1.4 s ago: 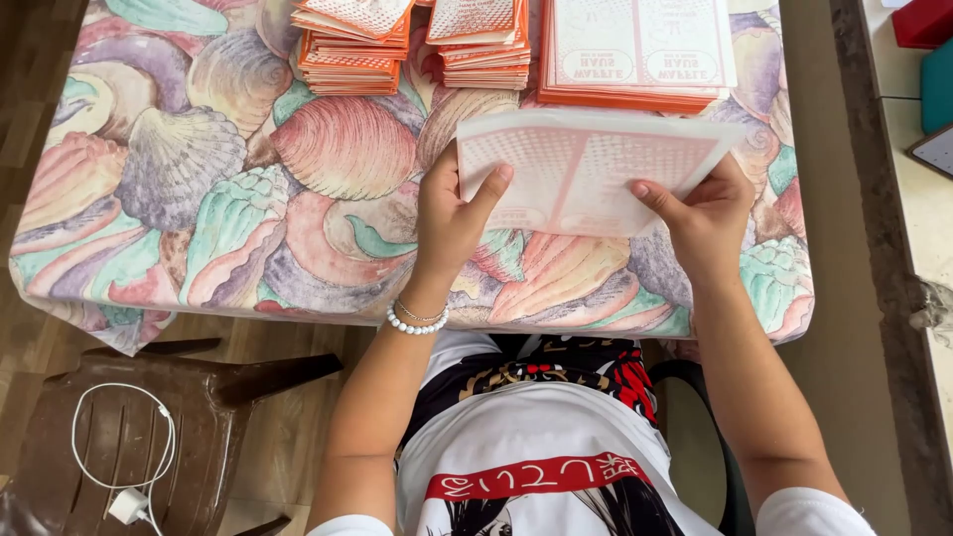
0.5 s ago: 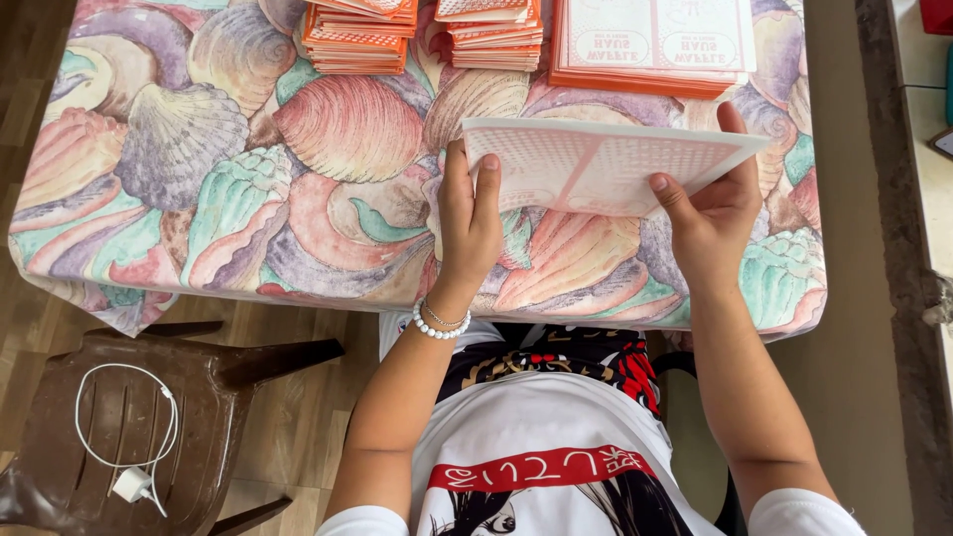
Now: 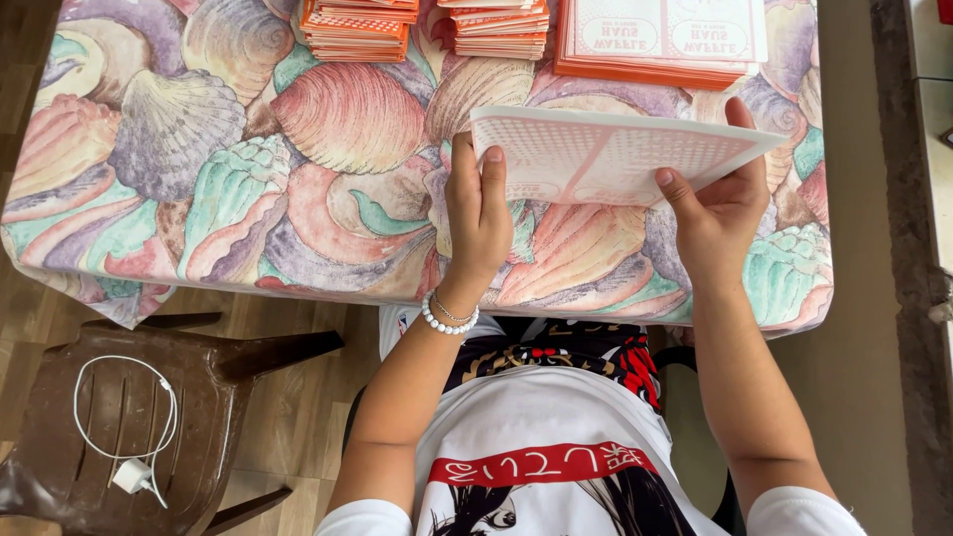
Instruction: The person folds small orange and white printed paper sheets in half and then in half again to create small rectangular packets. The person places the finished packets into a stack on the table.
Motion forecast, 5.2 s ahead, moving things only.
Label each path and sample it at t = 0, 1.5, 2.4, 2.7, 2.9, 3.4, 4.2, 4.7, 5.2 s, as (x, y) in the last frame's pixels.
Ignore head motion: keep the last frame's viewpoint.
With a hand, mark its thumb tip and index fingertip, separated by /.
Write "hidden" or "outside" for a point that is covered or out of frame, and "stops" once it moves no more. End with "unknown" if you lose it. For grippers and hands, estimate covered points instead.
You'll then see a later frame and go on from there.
orange and white printed paper sheet: (599, 156) (594, 160) (603, 156) (611, 156) (606, 161) (613, 269) (587, 226) (602, 211) (612, 193)
left hand: (492, 151)/(500, 157) (484, 156)/(491, 154) (497, 155)/(502, 143) (494, 153)/(498, 164) (498, 155)/(500, 157) (511, 229)/(505, 253) (505, 153)/(514, 152) (529, 176)/(508, 132) (510, 167)/(500, 202)
right hand: (662, 172)/(733, 108) (692, 175)/(924, 57) (696, 145)/(828, 78) (580, 154)/(614, 90) (575, 137)/(600, 91) (590, 177)/(598, 187) (554, 161)/(555, 155) (595, 140)/(597, 135) (654, 148)/(655, 154)

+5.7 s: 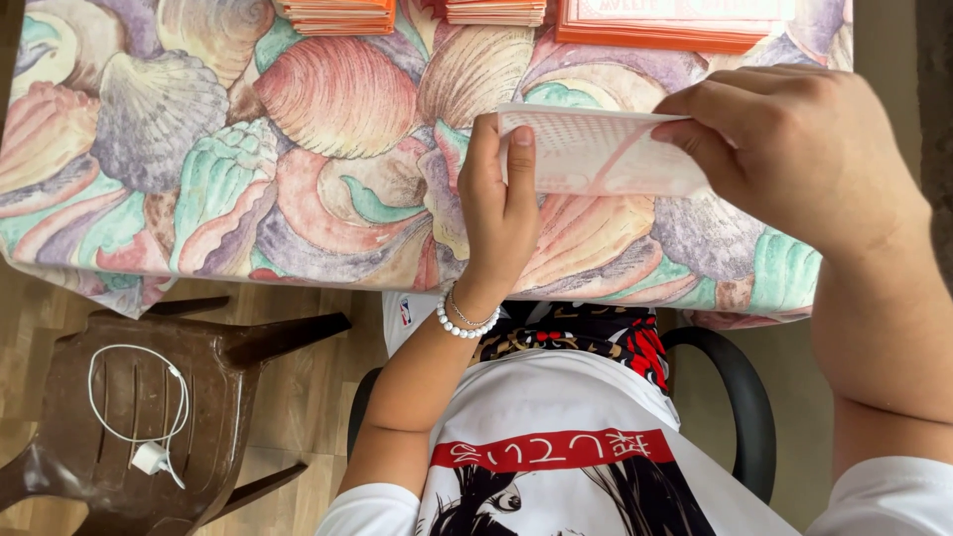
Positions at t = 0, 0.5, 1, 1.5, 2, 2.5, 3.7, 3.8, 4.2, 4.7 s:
orange and white printed paper sheet: (625, 153) (624, 163) (621, 163) (624, 144) (624, 133) (621, 136) (610, 201) stops
left hand: (520, 134)/(518, 162) (520, 142)/(532, 135) (520, 142)/(528, 150) (496, 130)/(511, 134) (498, 133)/(505, 111) (497, 134)/(511, 131) (505, 129)/(516, 114) (509, 135)/(518, 119) (502, 131)/(513, 128) (505, 134)/(525, 135)
right hand: (665, 116)/(686, 123) (679, 119)/(694, 122) (607, 102)/(617, 84) (777, 149)/outside (693, 122)/(745, 60) (791, 91)/(923, 15) (575, 118)/(572, 124) (575, 118)/(570, 125) (577, 114)/(574, 122) (592, 134)/(582, 135)

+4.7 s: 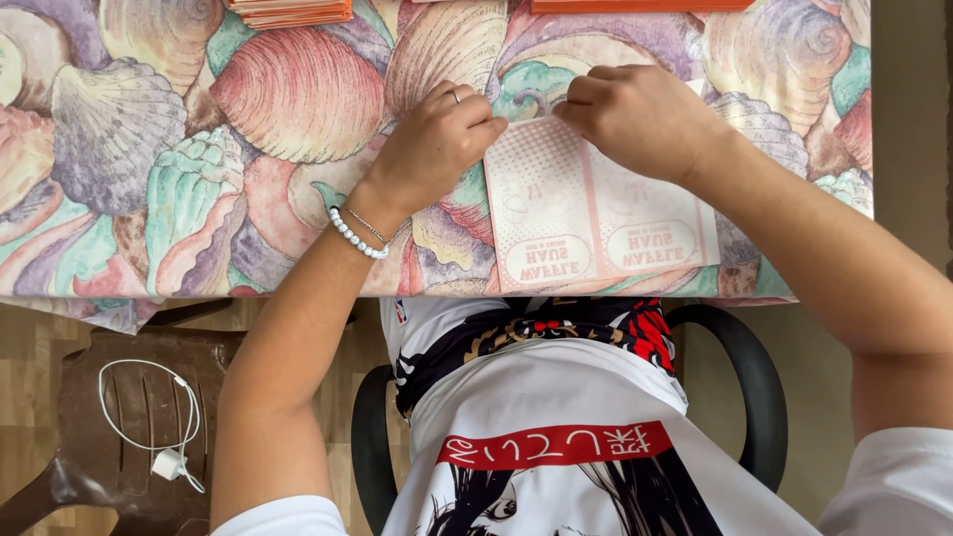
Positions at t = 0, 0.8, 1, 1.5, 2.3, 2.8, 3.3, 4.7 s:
left hand: (483, 123)/(503, 123) (494, 133)/(486, 139) (487, 130)/(485, 143) (480, 154)/(499, 138) (492, 183)/(518, 145) (496, 189)/(522, 148) (505, 158)/(532, 114) (532, 140)/(571, 113)
right hand: (578, 115)/(567, 115) (549, 139)/(555, 133) (571, 139)/(532, 127) (563, 146)/(540, 134) (553, 137)/(536, 121) (553, 135)/(539, 120) (568, 126)/(585, 131) (614, 127)/(598, 123)

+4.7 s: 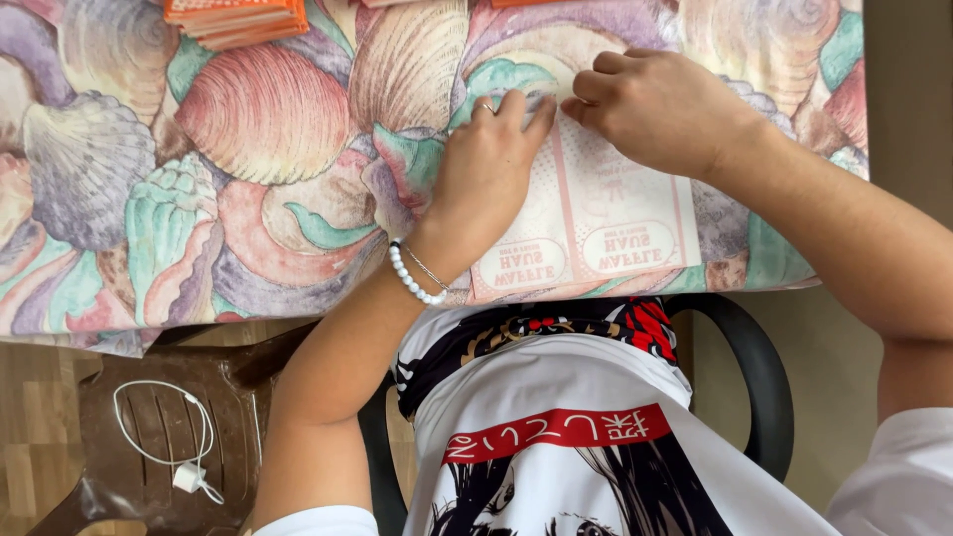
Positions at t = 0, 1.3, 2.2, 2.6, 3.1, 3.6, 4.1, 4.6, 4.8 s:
orange and white printed paper sheet: (570, 194) (574, 196) (573, 195) (573, 196) (569, 201) (564, 198) (566, 196) (583, 211) (648, 142)
left hand: (508, 133)/(547, 101) (534, 149)/(560, 99) (561, 149)/(585, 95) (563, 146)/(609, 90) (558, 151)/(605, 95) (555, 153)/(601, 94) (557, 150)/(602, 92) (589, 140)/(588, 122) (591, 97)/(583, 82)
right hand: (594, 111)/(577, 108) (598, 109)/(621, 112) (641, 95)/(651, 100) (655, 74)/(695, 101) (684, 84)/(687, 111) (724, 90)/(626, 68) (740, 80)/(675, 82) (762, 152)/(791, 76) (865, 128)/outside

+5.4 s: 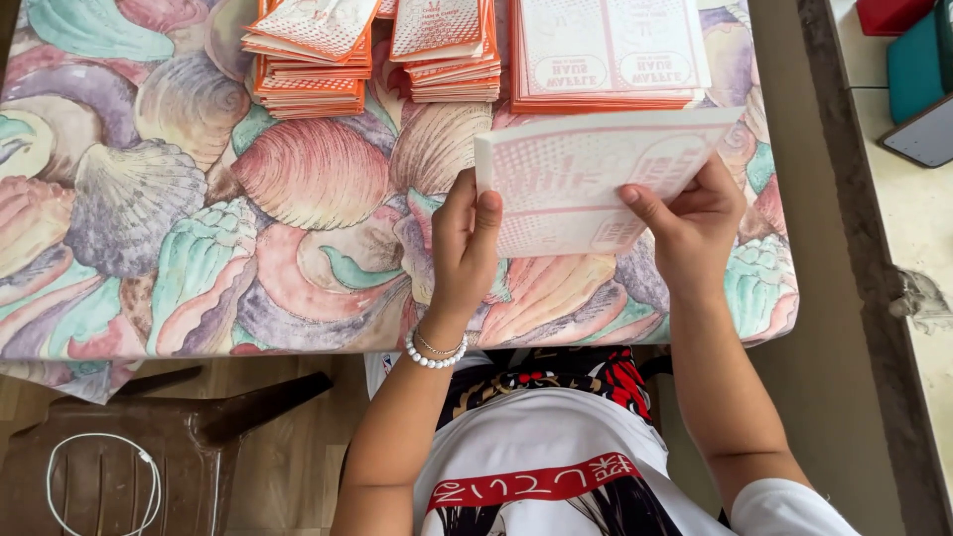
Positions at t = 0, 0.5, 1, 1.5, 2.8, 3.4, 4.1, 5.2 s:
orange and white printed paper sheet: (584, 186) (583, 209) (548, 247) (544, 239) (549, 229) (549, 231) (547, 236) (524, 243)
left hand: (489, 189)/(510, 189) (486, 211)/(486, 245) (468, 218)/(437, 184) (469, 222)/(466, 184) (475, 215)/(464, 164) (476, 212)/(464, 165) (479, 220)/(460, 167) (462, 219)/(442, 188)
right hand: (623, 185)/(666, 141) (644, 208)/(719, 120) (470, 169)/(479, 164) (472, 176)/(468, 155) (472, 166)/(464, 166) (476, 177)/(480, 175) (487, 177)/(479, 171) (502, 172)/(512, 168)

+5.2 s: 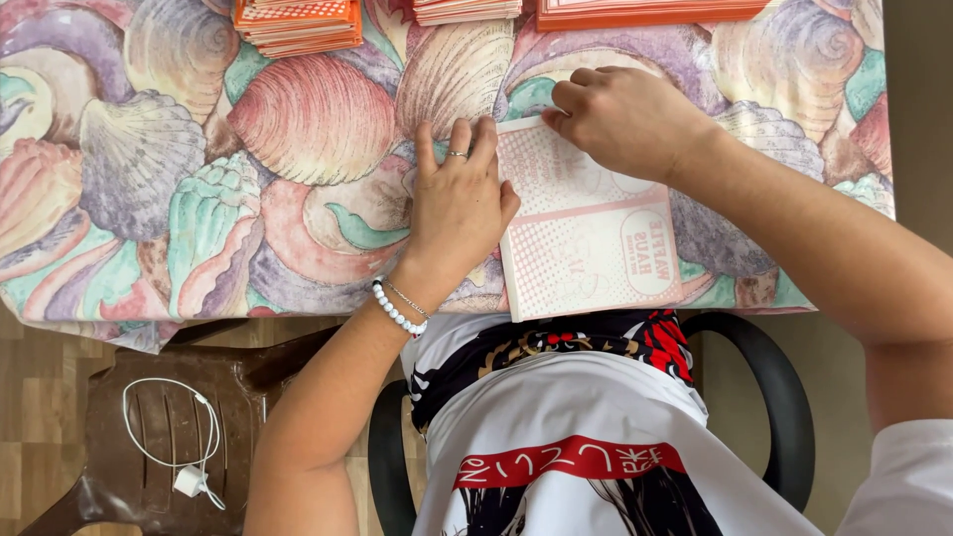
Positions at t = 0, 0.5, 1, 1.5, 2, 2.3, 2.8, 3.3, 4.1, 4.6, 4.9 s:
orange and white printed paper sheet: (581, 208) (579, 207) (572, 209) (572, 209) (576, 206) (573, 207) (573, 208) (569, 212) (572, 214) (608, 226) (625, 191)
left hand: (509, 183)/(484, 146) (542, 167)/(545, 92) (529, 165)/(523, 110) (558, 160)/(544, 109) (559, 165)/(563, 104) (559, 165)/(558, 107) (554, 149)/(549, 123) (563, 170)/(579, 107) (559, 139)/(576, 123) (608, 142)/(601, 134) (461, 200)/(451, 140)
right hand: (556, 122)/(567, 117) (571, 119)/(577, 125) (582, 113)/(603, 116) (589, 116)/(592, 109) (620, 111)/(624, 109) (627, 115)/(622, 107) (613, 115)/(628, 112) (637, 96)/(658, 108) (693, 96)/(653, 97) (636, 215)/(668, 113) (668, 178)/(694, 146)

